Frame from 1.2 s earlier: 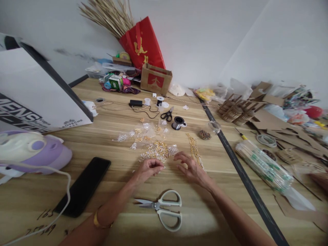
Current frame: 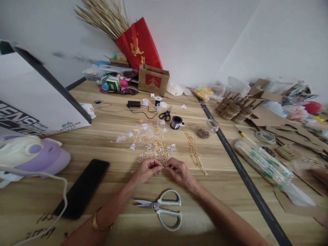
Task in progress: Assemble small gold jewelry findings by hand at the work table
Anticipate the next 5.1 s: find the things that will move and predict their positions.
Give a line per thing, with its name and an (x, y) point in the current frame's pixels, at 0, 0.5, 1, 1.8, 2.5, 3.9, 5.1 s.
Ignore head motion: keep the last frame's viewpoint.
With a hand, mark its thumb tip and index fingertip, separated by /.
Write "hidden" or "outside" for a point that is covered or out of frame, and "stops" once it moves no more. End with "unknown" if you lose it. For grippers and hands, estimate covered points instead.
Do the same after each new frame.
small gold beaded jewelry strand: (163, 167) (164, 166) (162, 166) (161, 165) (159, 164) (157, 166) (154, 166)
left hand: (164, 168)/(161, 169) (164, 165)/(161, 168) (164, 165)/(163, 170) (162, 165)/(161, 169) (161, 162)/(162, 166) (154, 170)/(155, 173) (148, 169)/(149, 170)
right hand: (166, 167)/(165, 170) (168, 167)/(166, 169) (166, 169)/(164, 169) (170, 164)/(169, 166) (172, 162)/(171, 164) (172, 162)/(172, 165) (170, 164)/(171, 167)

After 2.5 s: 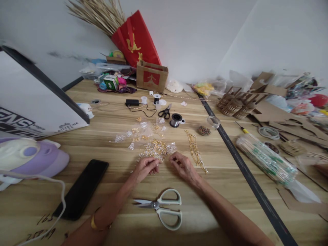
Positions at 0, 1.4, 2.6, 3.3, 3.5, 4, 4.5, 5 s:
small gold beaded jewelry strand: (158, 163) (157, 166) (154, 166) stops
left hand: (160, 162)/(161, 165) (153, 169)/(154, 173) (147, 169)/(148, 170) (144, 168)/(147, 167) (142, 167)/(144, 167) (140, 165)/(139, 166) (138, 163)/(137, 166) (157, 154)/(158, 155)
right hand: (172, 161)/(170, 163) (172, 161)/(172, 164) (170, 163)/(170, 166) (170, 165)/(170, 167) (169, 165)/(170, 167) (169, 167)/(169, 169) stops

